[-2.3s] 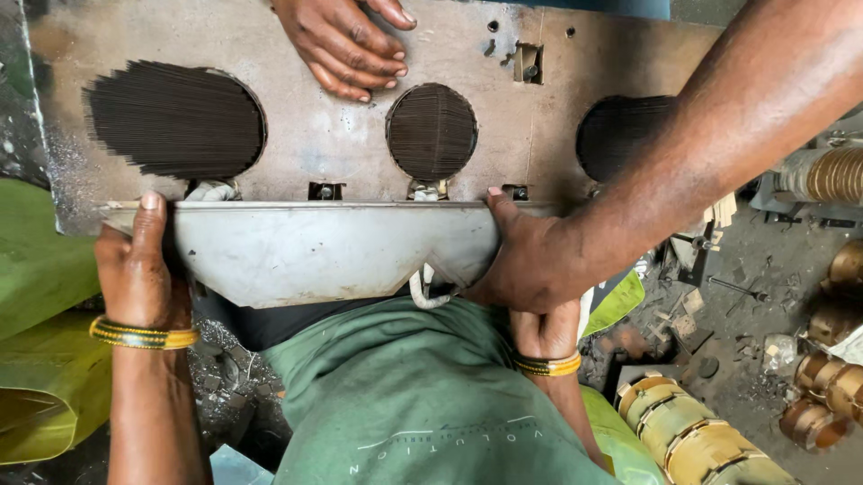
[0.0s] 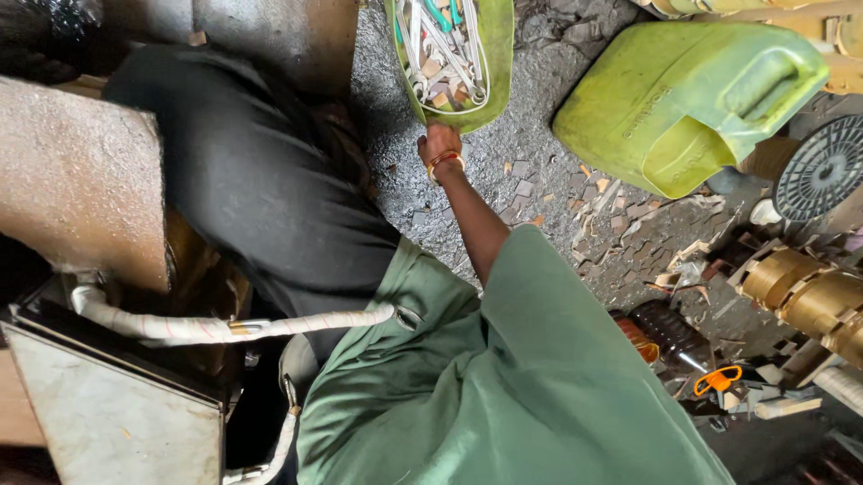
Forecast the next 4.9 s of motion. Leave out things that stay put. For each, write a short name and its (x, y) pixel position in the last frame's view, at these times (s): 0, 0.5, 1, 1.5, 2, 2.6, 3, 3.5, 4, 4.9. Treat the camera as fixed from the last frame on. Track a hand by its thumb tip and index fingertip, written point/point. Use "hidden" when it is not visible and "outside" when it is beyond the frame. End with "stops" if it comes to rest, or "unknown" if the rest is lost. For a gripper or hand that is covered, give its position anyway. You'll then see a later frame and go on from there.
stack of notched steel laminations: hidden (216, 425) (170, 476) outside outside outside outside outside outside outside
right hand: (423, 130)/(428, 118) outside outside outside outside outside (190, 480)/outside (204, 455)/(97, 477) (211, 439)/(112, 454) (220, 451)/(106, 475)

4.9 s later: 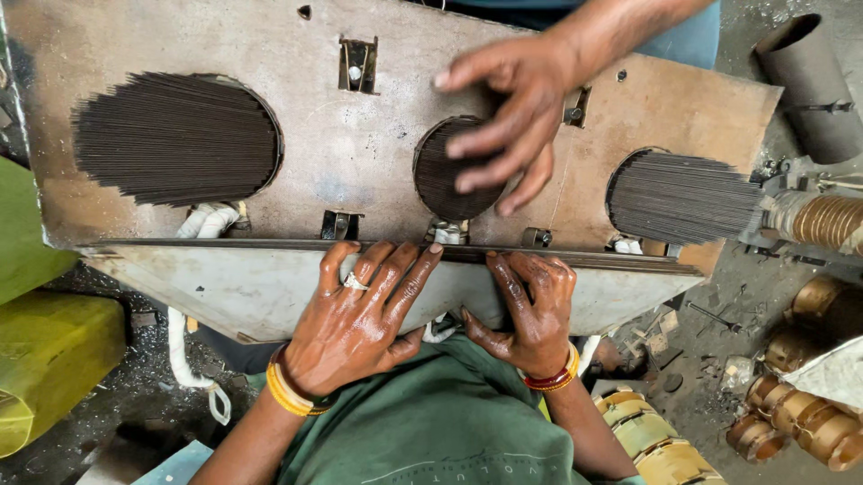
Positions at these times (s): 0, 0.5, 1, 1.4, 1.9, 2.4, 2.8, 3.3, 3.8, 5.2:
stack of notched steel laminations: (438, 283) (439, 280) (439, 269) (442, 270) (431, 294) (434, 330) (422, 273) (389, 265) (419, 293) (419, 293)
thin steel lamination sheet: hidden hidden hidden hidden hidden hidden hidden hidden (607, 248) (593, 136)
left hand: (416, 337)/(430, 247) (417, 335)/(431, 247) (418, 330)/(430, 244) (414, 355)/(446, 284) (407, 334)/(432, 263) (409, 331)/(434, 287) (404, 334)/(432, 278) (380, 312)/(393, 281) (464, 234)/(544, 222) (585, 167)/(656, 121)
right hand: (466, 313)/(493, 258) (463, 311)/(490, 257) (463, 310)/(490, 254) (469, 330)/(497, 290) (458, 318)/(483, 274) (471, 339)/(483, 300) (452, 324)/(477, 282) (472, 326)/(480, 315) (774, 248)/(808, 234) (814, 191)/(841, 170)

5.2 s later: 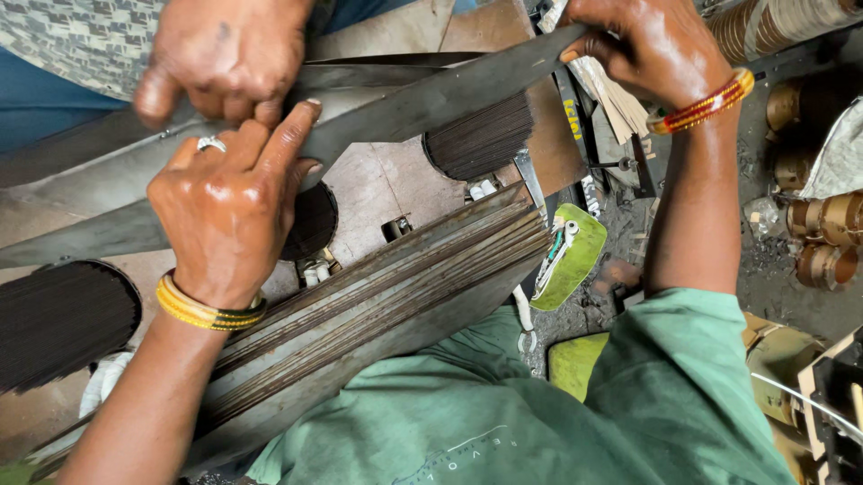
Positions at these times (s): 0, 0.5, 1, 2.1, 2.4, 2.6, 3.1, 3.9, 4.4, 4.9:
thin steel lamination sheet: (337, 131) (321, 163) (272, 192) (278, 185) (276, 185) (276, 187) (276, 189) (282, 200) (269, 203) (261, 193)
left hand: (312, 164)/(312, 105) (263, 195)/(286, 142) (224, 210)/(225, 216) (223, 226)/(226, 203) (227, 215)/(226, 205) (231, 211)/(228, 208) (221, 219)/(225, 198) (225, 233)/(229, 207) (196, 257)/(190, 226) (130, 255)/(128, 241)
right hand: (577, 53)/(579, 25) (544, 80)/(550, 73) (568, 87)/(559, 80) (557, 92)/(538, 79) (556, 92)/(535, 78) (559, 92)/(534, 77) (561, 94)/(537, 80) (560, 95)/(534, 84) (556, 81)/(535, 64) (564, 78)/(556, 72)

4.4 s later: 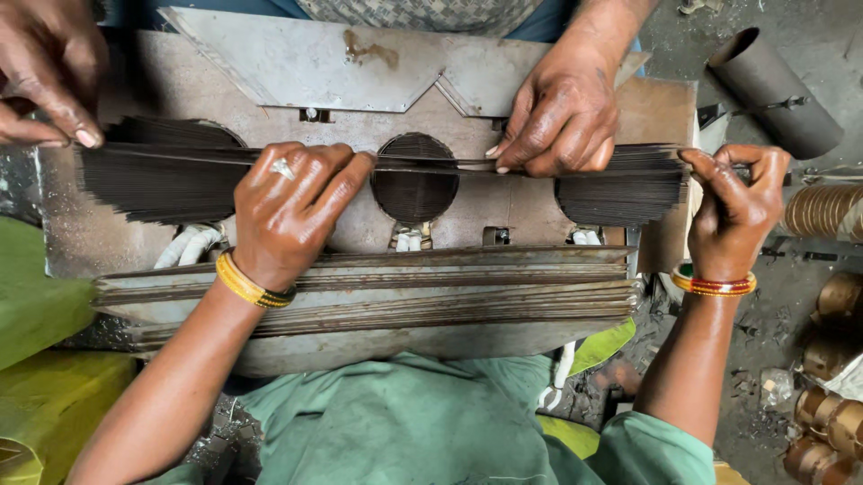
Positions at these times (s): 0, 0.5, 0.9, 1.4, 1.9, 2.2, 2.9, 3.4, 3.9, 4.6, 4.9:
stack of notched steel laminations: (398, 307) (398, 307) (398, 307) (398, 307) (398, 307) (398, 307) (400, 296) (400, 291) (404, 290) (404, 282) (406, 283)
left hand: (347, 185)/(365, 157) (288, 156)/(303, 144) (291, 155)/(300, 149) (280, 151)/(278, 157) (258, 160)/(262, 166) (270, 159)/(259, 167) (256, 357)/(333, 336) (247, 327)/(329, 291) (255, 347)/(320, 268) (265, 350)/(320, 236) (283, 345)/(352, 263)
right hand: (702, 182)/(697, 159) (712, 182)/(713, 174) (718, 187)/(715, 172) (692, 188)/(688, 171) (662, 193)/(657, 171) (654, 184)/(652, 168) (523, 361)/(510, 327) (533, 346)/(527, 279) (532, 350)/(509, 267) (551, 334)/(506, 232) (551, 336)/(508, 233)

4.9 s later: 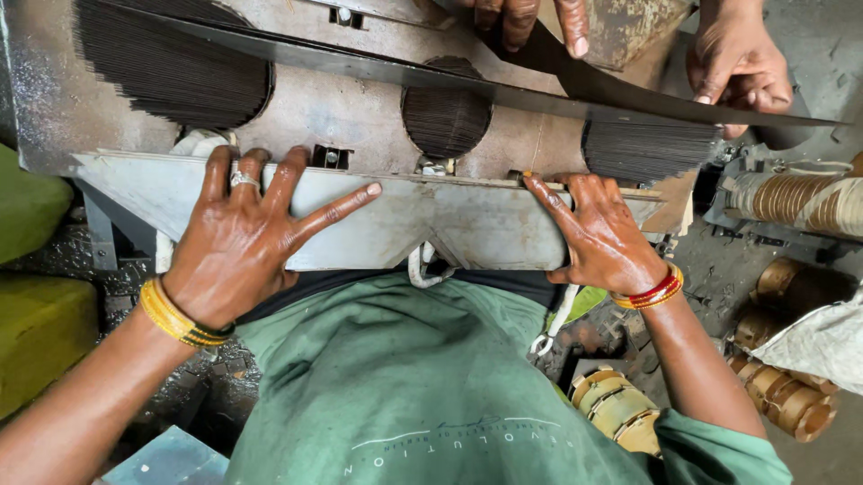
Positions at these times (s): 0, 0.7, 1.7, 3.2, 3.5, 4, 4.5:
stack of notched steel laminations: (421, 216) (422, 206) (421, 194) (411, 212) stops
left hand: (289, 269)/(377, 183) (285, 246)/(382, 171) (394, 254)/(397, 154) outside outside outside outside
right hand: (553, 282)/(529, 174) (545, 286)/(525, 180) (457, 260)/(477, 176) (494, 145)/(510, 139) (494, 130)/(517, 128) (479, 118)/(504, 111) (471, 118)/(496, 103)

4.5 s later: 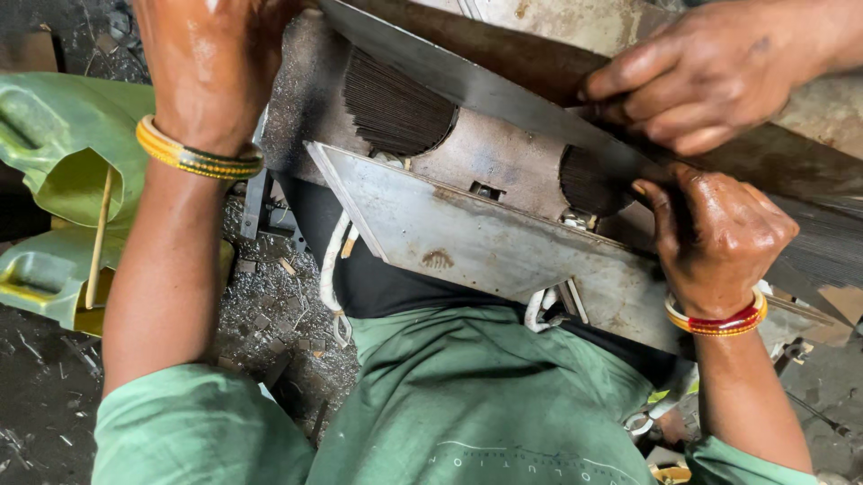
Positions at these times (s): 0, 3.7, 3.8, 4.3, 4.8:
thin steel lamination sheet: hidden (605, 145) (615, 149) (620, 152) (636, 161)
left hand: (269, 7)/outside (265, 52)/(279, 46) (296, 59)/(313, 52) (374, 105)/(376, 103) (423, 146)/(453, 107)
right hand: (639, 187)/(673, 178) (723, 184)/(743, 154) (744, 189)/(768, 170) (780, 214)/(785, 207) (735, 239)/(749, 219)

